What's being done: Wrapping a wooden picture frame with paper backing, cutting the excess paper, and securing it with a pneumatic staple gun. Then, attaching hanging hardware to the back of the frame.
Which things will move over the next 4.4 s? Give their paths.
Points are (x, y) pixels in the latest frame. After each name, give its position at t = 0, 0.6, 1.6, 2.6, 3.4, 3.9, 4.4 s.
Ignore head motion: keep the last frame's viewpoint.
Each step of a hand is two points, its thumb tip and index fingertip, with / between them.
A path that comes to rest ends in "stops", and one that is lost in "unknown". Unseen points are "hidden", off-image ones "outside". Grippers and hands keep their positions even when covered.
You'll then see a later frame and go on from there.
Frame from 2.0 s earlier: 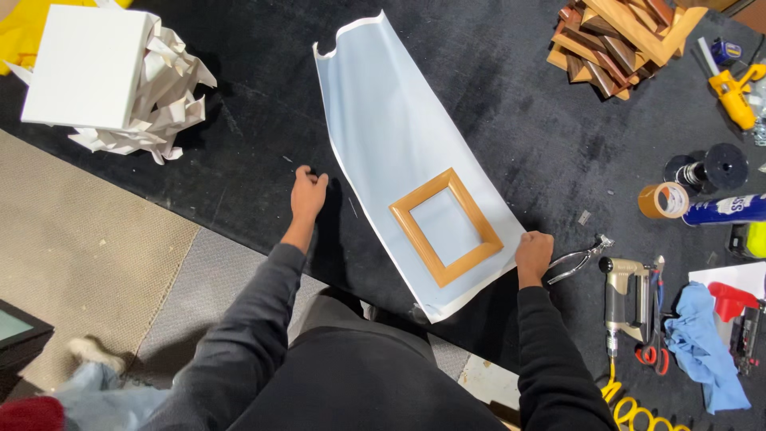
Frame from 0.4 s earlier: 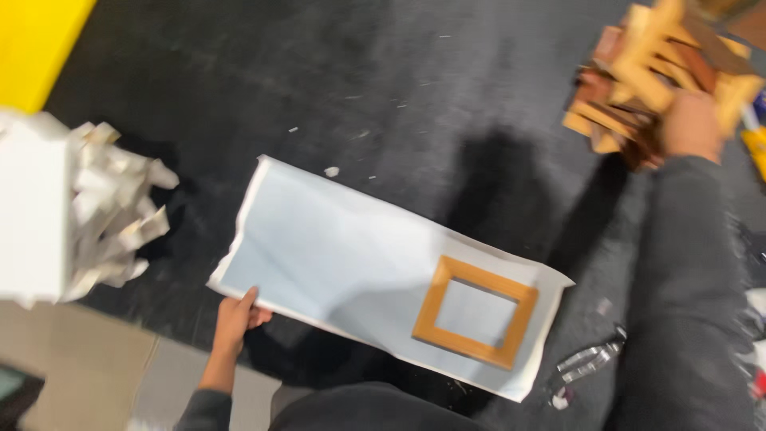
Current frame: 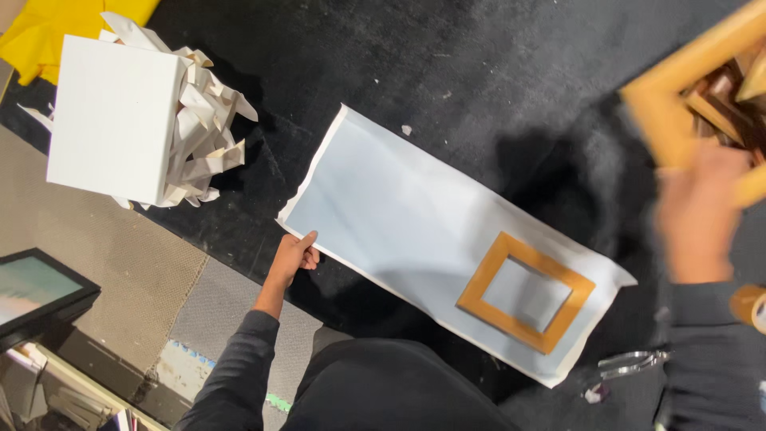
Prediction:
pale blue backing sheet: (443, 242) (454, 245) (452, 249) (462, 257) (451, 249) (447, 236) (447, 236)
oak picture frame with dark side: (724, 102) (384, 202) (381, 199) (381, 199) (381, 199) (379, 199) (329, 217)
black-handled scissors: outside outside outside outside outside (490, 428) (516, 344)
left hand: (316, 232)/(319, 257) (306, 234)/(316, 260) outside (416, 351)/(419, 349) (404, 306)/(402, 319) (356, 232)/(357, 219) (367, 244)/(358, 224)
right hand: (665, 171)/(692, 152) (365, 246)/(365, 226) (590, 336)/(580, 342) outside outside (473, 396)/(476, 396) (501, 336)/(520, 333)

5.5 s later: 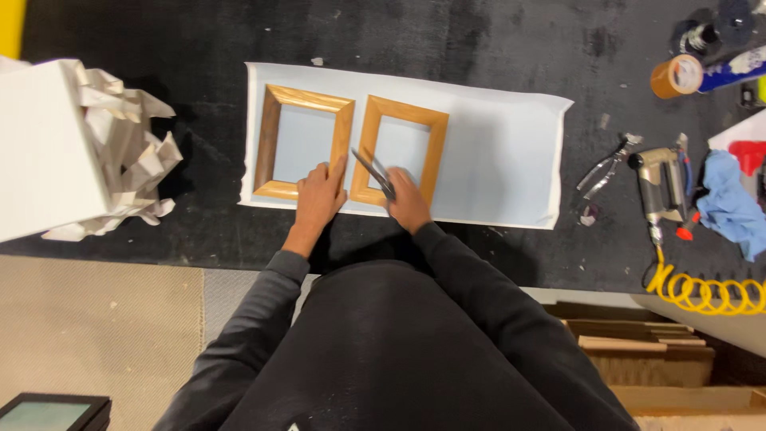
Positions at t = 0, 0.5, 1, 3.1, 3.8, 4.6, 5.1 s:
light oak picture frame: (400, 153) (413, 146) (417, 149) (410, 159) (419, 156) stops
oak picture frame with dark side: hidden hidden hidden outside (526, 161) (514, 164) (520, 162)
black-handled scissors: (376, 176) (394, 205) (401, 218) outside (660, 200) (644, 181) (626, 178)
left hand: (343, 192)/(344, 157) (349, 184)/(355, 159) (349, 184)/(355, 159) (417, 189)/(403, 152) (441, 175)/(419, 147) (500, 211)/(498, 194) (501, 213)/(502, 194)
right hand: (391, 198)/(384, 176) (419, 203)/(416, 202) (425, 206)/(419, 205) outside (551, 180)/(547, 181) (546, 187)/(550, 182) (543, 200)/(549, 171)

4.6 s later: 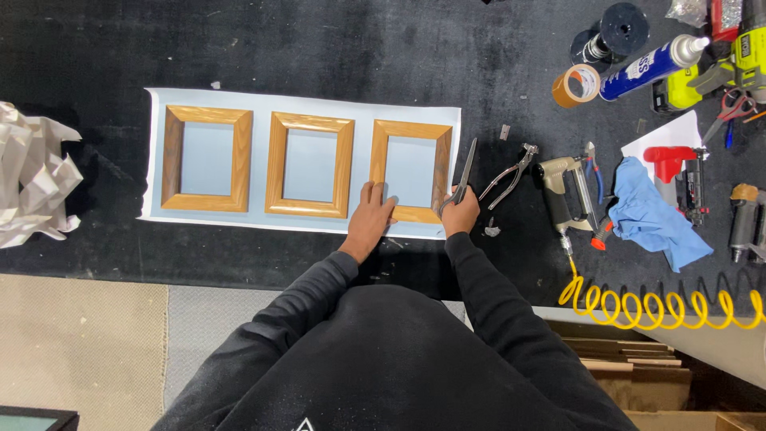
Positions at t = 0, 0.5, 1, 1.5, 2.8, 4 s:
black-handled scissors: (463, 180) (430, 182) (426, 184) (426, 186) (431, 188) (433, 191)
left hand: (395, 218)/(390, 200) (392, 219)/(390, 200) (394, 220)/(389, 203) (393, 221)/(387, 205) (384, 216)/(388, 203) (379, 224)/(386, 198)
right hand: (450, 194)/(454, 189) (439, 206)/(442, 178) stops

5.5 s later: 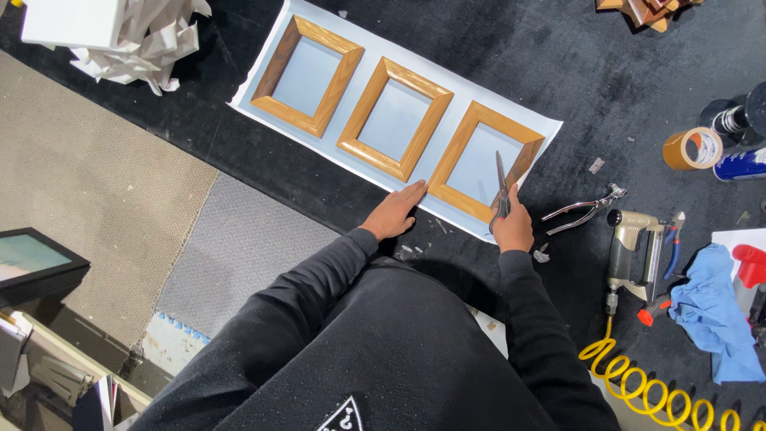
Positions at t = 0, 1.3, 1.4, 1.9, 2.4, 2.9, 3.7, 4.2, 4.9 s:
black-handled scissors: (502, 192) (502, 192) (503, 192) (503, 192) (466, 236) (393, 230) (394, 219) stops
left hand: (413, 218)/(428, 186) (436, 173)/(432, 143) (436, 174)/(432, 142) (434, 173)/(440, 148) (389, 198)/(393, 206) (395, 197)/(400, 201) (401, 199)/(394, 207) stops
right hand: (497, 211)/(516, 188) (497, 210)/(518, 187) (497, 210)/(518, 186) (496, 210)/(517, 186) (433, 242)/(451, 246) (367, 241)/(372, 248) (377, 223)/(375, 238) stops

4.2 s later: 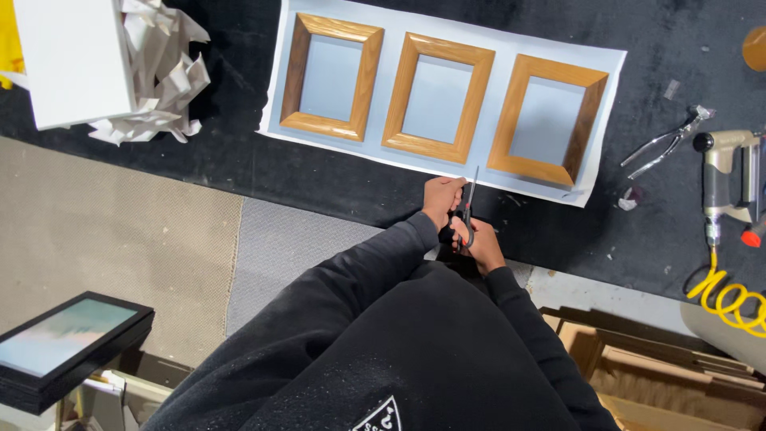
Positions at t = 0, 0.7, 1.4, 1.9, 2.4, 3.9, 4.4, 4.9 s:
black-handled scissors: (469, 207) (470, 204) (469, 202) (470, 198) (473, 188) (477, 174) stops
right hand: (450, 218)/(450, 231) (452, 214)/(452, 226) (453, 210)/(454, 225) (452, 205)/(452, 220) (456, 193)/(456, 212) (461, 177)/(462, 199) stops

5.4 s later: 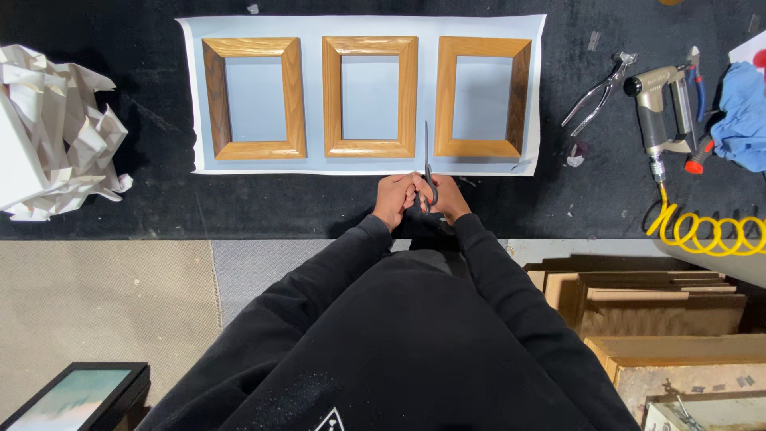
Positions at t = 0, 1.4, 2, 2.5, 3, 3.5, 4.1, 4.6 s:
oak picture frame with dark side: (482, 97) (482, 97) (482, 97) (487, 80) (497, 56) (504, 33) (506, 22) (504, 16)
black-handled scissors: (427, 168) (428, 153) (428, 144) (427, 133) (429, 100) (429, 66) (430, 56) (429, 44)
right hand: (412, 176)/(419, 196) (414, 160)/(418, 181) (407, 154)/(420, 175) (409, 138)/(424, 162) (412, 109)/(425, 129) (412, 74)/(427, 98) (412, 60)/(427, 84) (412, 52)/(426, 76)

